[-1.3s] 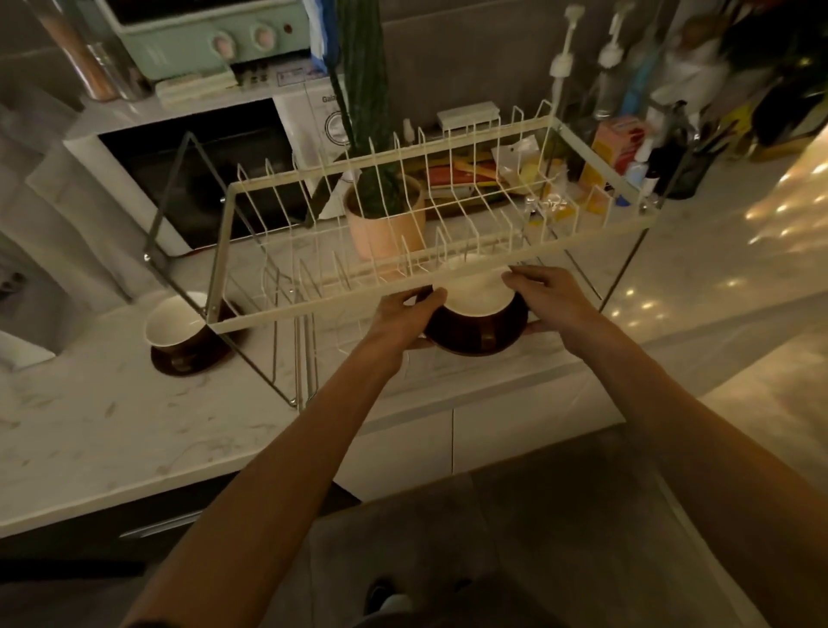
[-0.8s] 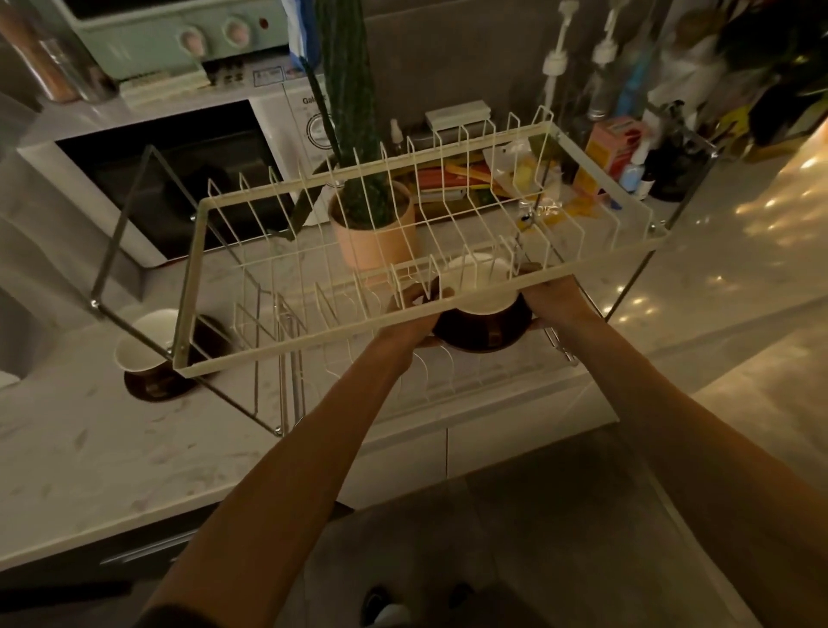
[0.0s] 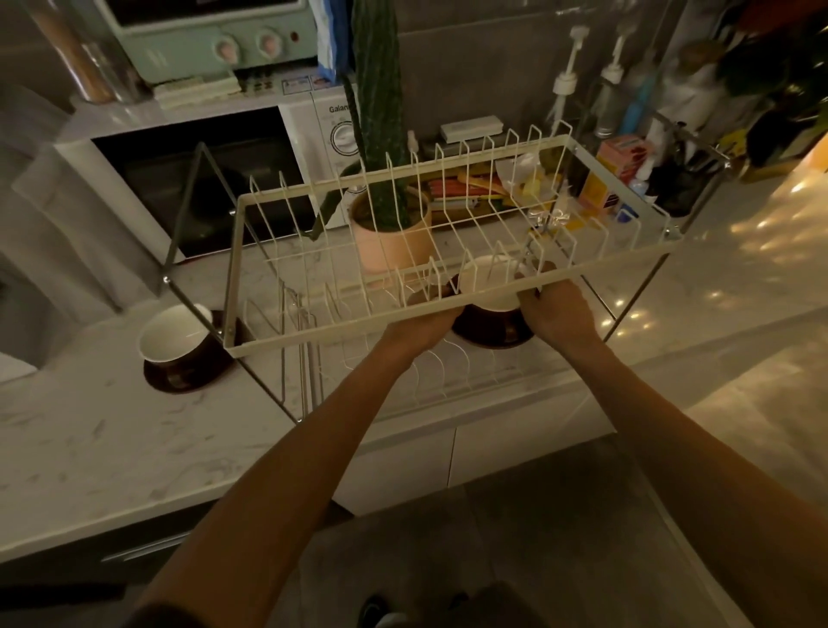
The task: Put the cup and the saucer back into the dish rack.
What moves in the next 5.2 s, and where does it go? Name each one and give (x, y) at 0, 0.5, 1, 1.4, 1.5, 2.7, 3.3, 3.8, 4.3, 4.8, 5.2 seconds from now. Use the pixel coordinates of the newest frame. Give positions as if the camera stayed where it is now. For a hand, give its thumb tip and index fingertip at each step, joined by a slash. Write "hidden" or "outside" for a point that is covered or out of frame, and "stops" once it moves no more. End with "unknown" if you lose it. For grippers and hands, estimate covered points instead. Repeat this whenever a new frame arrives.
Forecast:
brown cup with white interior on a brown saucer: (186, 347) (186, 347) (186, 347) (186, 347) (186, 347) (185, 346) (175, 377) (165, 447) (238, 516) (357, 488) (393, 417)
left hand: (468, 292)/(467, 298) (408, 406)/(408, 365) (189, 511)/(192, 454) (67, 500)/(62, 460) (58, 462)/(56, 434) (141, 341)/(151, 339) (128, 378)/(137, 370) (108, 457)/(112, 443) (187, 535)/(179, 516) (311, 500)/(301, 472) (348, 419)/(342, 398)
right hand: (518, 276)/(532, 277) (421, 343)/(422, 324) (255, 491)/(247, 435) (136, 430)/(167, 375) (138, 393)/(181, 352) (201, 315)/(217, 312) (195, 341)/(205, 341) (186, 404)/(197, 393) (265, 466)/(262, 451) (390, 440)/(380, 421) (429, 378)/(422, 363)

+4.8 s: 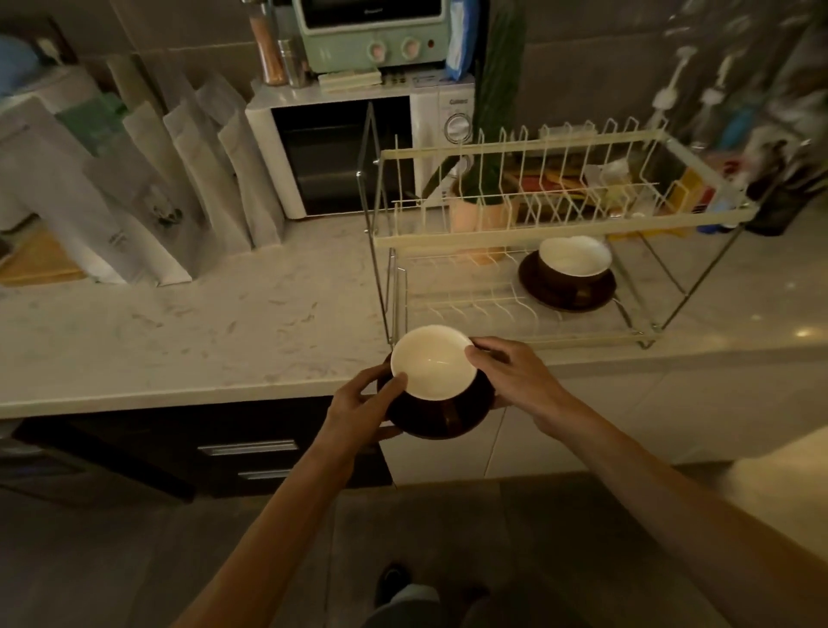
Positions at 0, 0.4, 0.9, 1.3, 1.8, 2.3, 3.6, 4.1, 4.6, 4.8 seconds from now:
brown cup with white interior on a brown saucer: (436, 381) (472, 335) (463, 297) (457, 289) (455, 286) (453, 284) stops
left hand: (403, 375)/(395, 359) (438, 323)/(433, 311) (430, 279)/(425, 273) (427, 272)/(422, 271) (426, 267)/(419, 267) (423, 265)/(416, 268) (544, 280)/(520, 270) (543, 298)/(531, 298) (544, 310)/(528, 299) (544, 314)/(528, 301)
right hand: (469, 347)/(460, 337) (507, 308)/(500, 300) (493, 268)/(490, 265) (481, 264)/(480, 269) (478, 260)/(485, 257) (475, 256)/(487, 255) (588, 260)/(606, 251) (596, 262)/(602, 252) (594, 267)/(597, 257) (592, 268)/(594, 259)

